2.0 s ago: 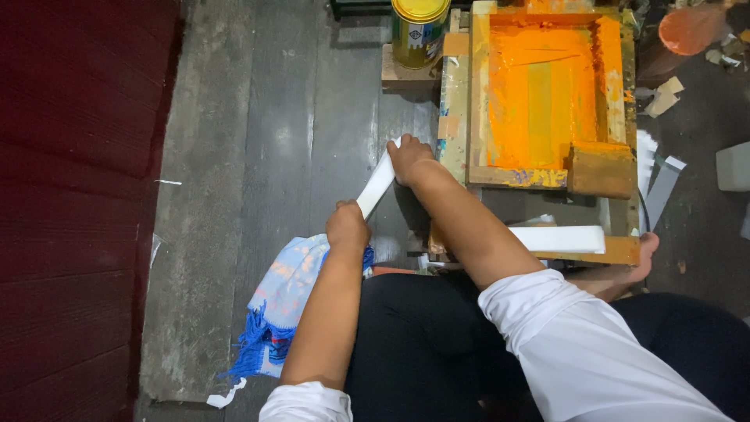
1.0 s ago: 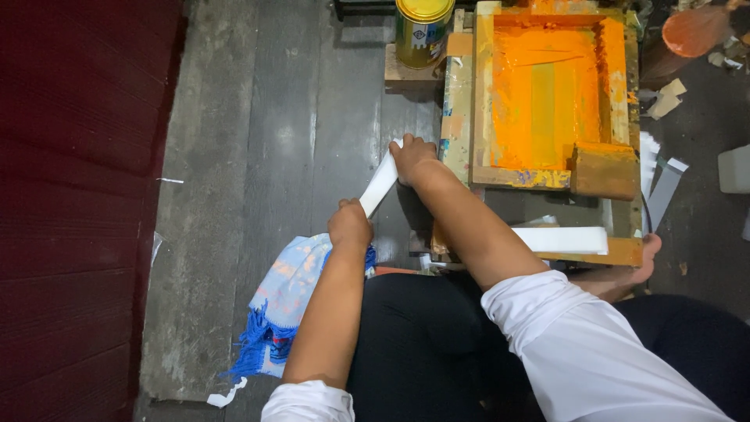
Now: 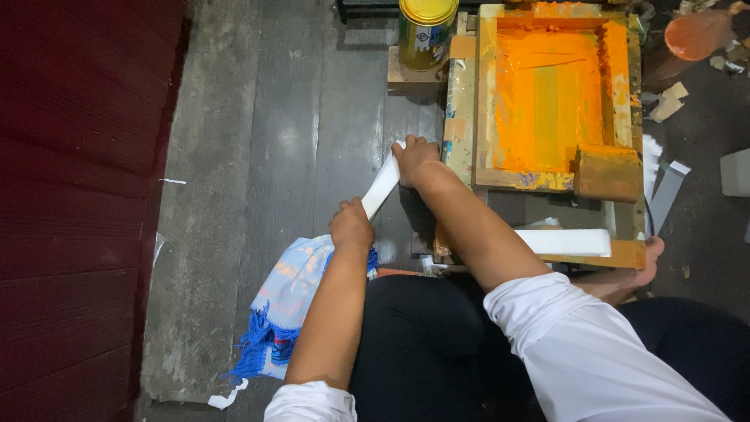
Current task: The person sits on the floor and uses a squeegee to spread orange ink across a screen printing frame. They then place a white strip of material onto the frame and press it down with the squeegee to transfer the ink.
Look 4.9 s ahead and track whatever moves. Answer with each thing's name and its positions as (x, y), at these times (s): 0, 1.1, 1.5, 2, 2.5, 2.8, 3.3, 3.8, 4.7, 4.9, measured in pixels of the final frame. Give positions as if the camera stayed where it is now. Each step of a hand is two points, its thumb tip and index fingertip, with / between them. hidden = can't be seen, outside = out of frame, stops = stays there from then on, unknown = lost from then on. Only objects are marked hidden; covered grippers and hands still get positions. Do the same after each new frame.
left hand: (361, 225)/(356, 212) (379, 209)/(351, 184) (420, 207)/(391, 164) (527, 251)/(504, 195) (517, 272)/(513, 226) (506, 263)/(503, 231) (492, 255)/(488, 234) (490, 257)/(492, 233) stops
right hand: (409, 168)/(402, 152) (391, 154)/(378, 137) (498, 184)/(485, 143) (672, 226)/(741, 178) (610, 250)/(616, 211) (592, 260)/(587, 235) (584, 259)/(580, 235) (584, 258)/(582, 233) (587, 262)/(594, 239) (588, 264)/(595, 242)

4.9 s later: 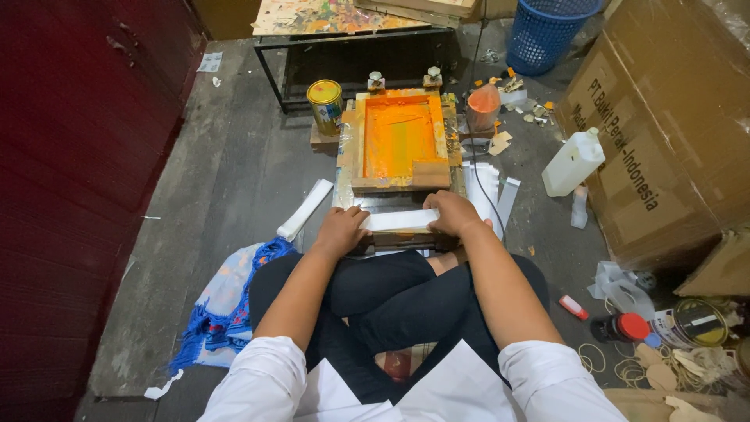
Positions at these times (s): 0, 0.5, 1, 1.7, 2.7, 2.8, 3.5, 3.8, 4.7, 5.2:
translucent white strip: hidden hidden hidden (399, 213) (406, 166) (405, 165) (415, 174) (421, 183) (381, 168) (373, 165)
left hand: (366, 233)/(368, 215) (367, 231)/(368, 214) (368, 228)/(368, 211) (370, 226)/(367, 206) (365, 180)/(362, 174) (364, 178)/(362, 174) (371, 181)/(370, 181) (380, 186)/(377, 186) (341, 169)/(341, 170) (336, 168)/(336, 168)
right hand: (428, 227)/(429, 212) (429, 226)/(429, 210) (429, 223)/(429, 208) (435, 212)/(430, 204) (444, 153)/(439, 150) (441, 152)/(436, 150) (385, 174)/(383, 172) (382, 177)/(377, 177) (407, 158)/(403, 157) (414, 153)/(406, 150)

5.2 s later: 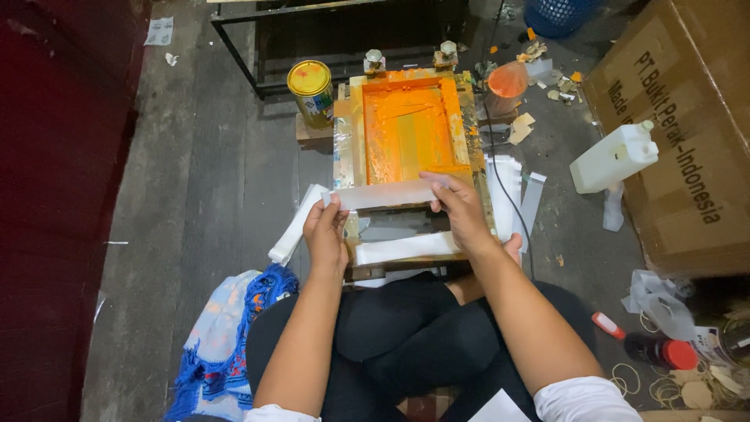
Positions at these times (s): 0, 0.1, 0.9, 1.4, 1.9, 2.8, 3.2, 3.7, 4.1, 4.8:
translucent white strip: (382, 195) (382, 194) (378, 197) (358, 221) (359, 225) (393, 212) (407, 205) (416, 195) (413, 191) (415, 184)
left hand: (336, 198)/(336, 197) (335, 198)/(335, 196) (352, 198)/(354, 186) (386, 218)/(389, 200) (392, 220)/(397, 204) (385, 218)/(386, 198) (384, 218)/(383, 195) (375, 210)/(374, 193) (361, 205)/(358, 196) (358, 204)/(356, 202)
right hand: (433, 182)/(422, 175) (434, 181)/(424, 173) (431, 187)/(426, 174) (411, 216)/(408, 201) (409, 224)/(410, 213) (444, 200)/(450, 191) (462, 192)/(467, 183) (472, 184)/(477, 176) (468, 180)/(474, 173) (471, 182)/(471, 173)

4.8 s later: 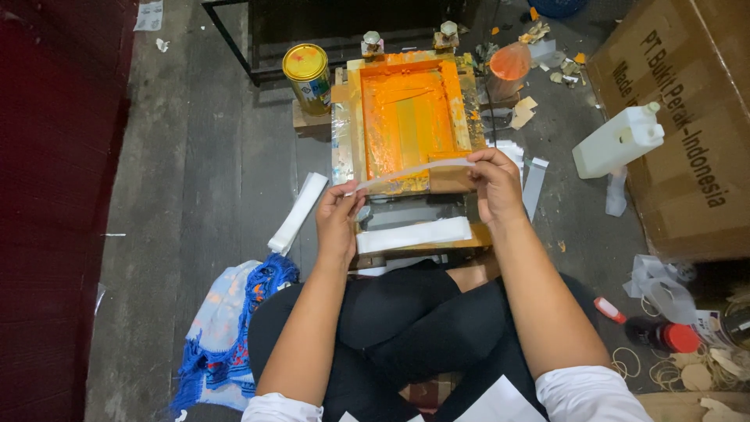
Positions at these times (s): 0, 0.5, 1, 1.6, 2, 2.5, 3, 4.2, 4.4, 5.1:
translucent white strip: (412, 170) (411, 175) (413, 173) (417, 178) (426, 186) (446, 202) (440, 200) (397, 196) (387, 196) (370, 190)
left hand: (355, 190)/(353, 189) (351, 195)/(351, 188) (352, 196)/(353, 179) (361, 196)/(354, 181) (369, 200)/(363, 186) (395, 216)/(391, 202) (389, 212)/(384, 200) (337, 199)/(335, 193) (332, 196)/(324, 194) (315, 190)/(300, 191)
right hand: (470, 167)/(471, 158) (475, 167)/(472, 163) (466, 163)/(471, 152) (455, 166)/(455, 146) (414, 191)/(415, 187) (395, 211)/(387, 196) (398, 204)/(394, 194) (406, 196)/(403, 184) (406, 195)/(403, 182) (419, 185)/(412, 173)

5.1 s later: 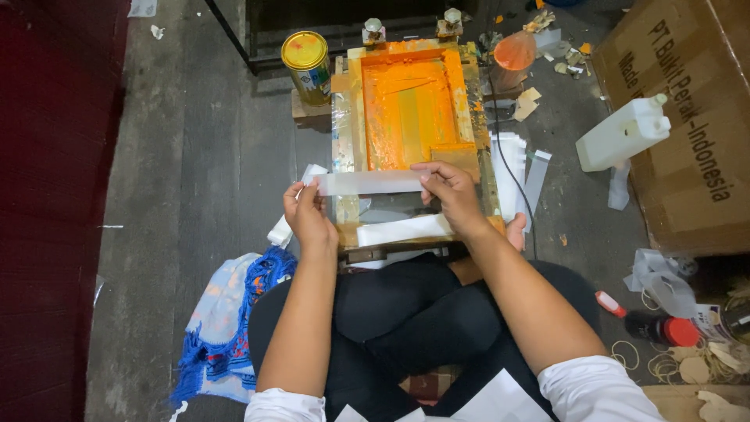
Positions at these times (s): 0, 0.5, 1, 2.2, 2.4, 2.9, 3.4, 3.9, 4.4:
translucent white strip: (371, 182) (375, 175) (357, 194) (386, 188) (391, 186) (409, 170) (400, 197) (400, 223) (402, 176)
wooden screen printing frame with orange ink: (410, 110) (410, 110) (410, 110) (410, 110) (410, 110) (410, 110) (410, 110) (410, 109) (410, 84)
wooden squeegee: (456, 158) (456, 158) (456, 158) (456, 158) (456, 158) (456, 158) (456, 158) (444, 160) (456, 100)
left hand: (316, 181)/(301, 182) (341, 179)/(332, 163) (391, 197)/(384, 172) (361, 188)/(360, 177) (355, 189)/(352, 175) (378, 213)/(381, 195) (381, 230)/(390, 216) (379, 248)/(388, 229) (399, 206)/(397, 188)
right hand: (422, 177)/(415, 164) (437, 169)/(428, 157) (413, 191)/(408, 174) (436, 188)/(431, 183) (443, 183)/(440, 177) (448, 129)/(451, 115) (433, 190)/(433, 127) (440, 181)/(432, 151) (437, 132)/(447, 98)

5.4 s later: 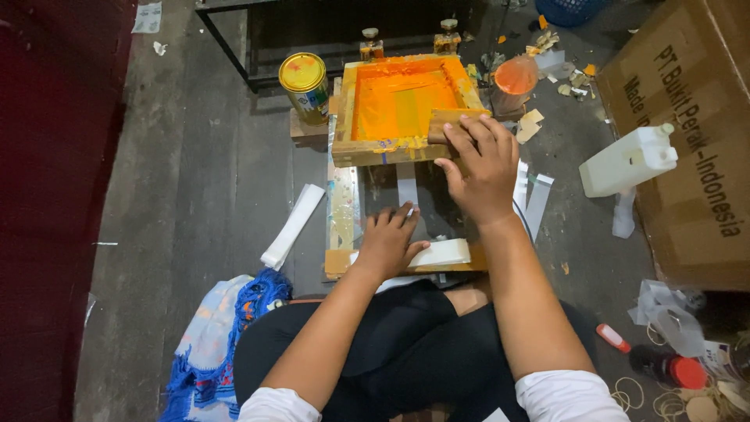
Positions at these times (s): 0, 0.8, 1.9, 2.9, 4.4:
wooden screen printing frame with orange ink: (407, 109) (406, 142) (404, 136) stops
wooden squeegee: (456, 127) (445, 193) (412, 187) (401, 148) (400, 144)
left hand: (427, 244)/(417, 212) (392, 240)/(388, 215) (380, 224)/(362, 196) (379, 206)/(358, 179) (383, 211)/(361, 182)
right hand: (435, 157)/(443, 125) (435, 209)/(428, 174) (425, 189)/(413, 181) (413, 165)/(401, 138) (406, 168)/(401, 135)

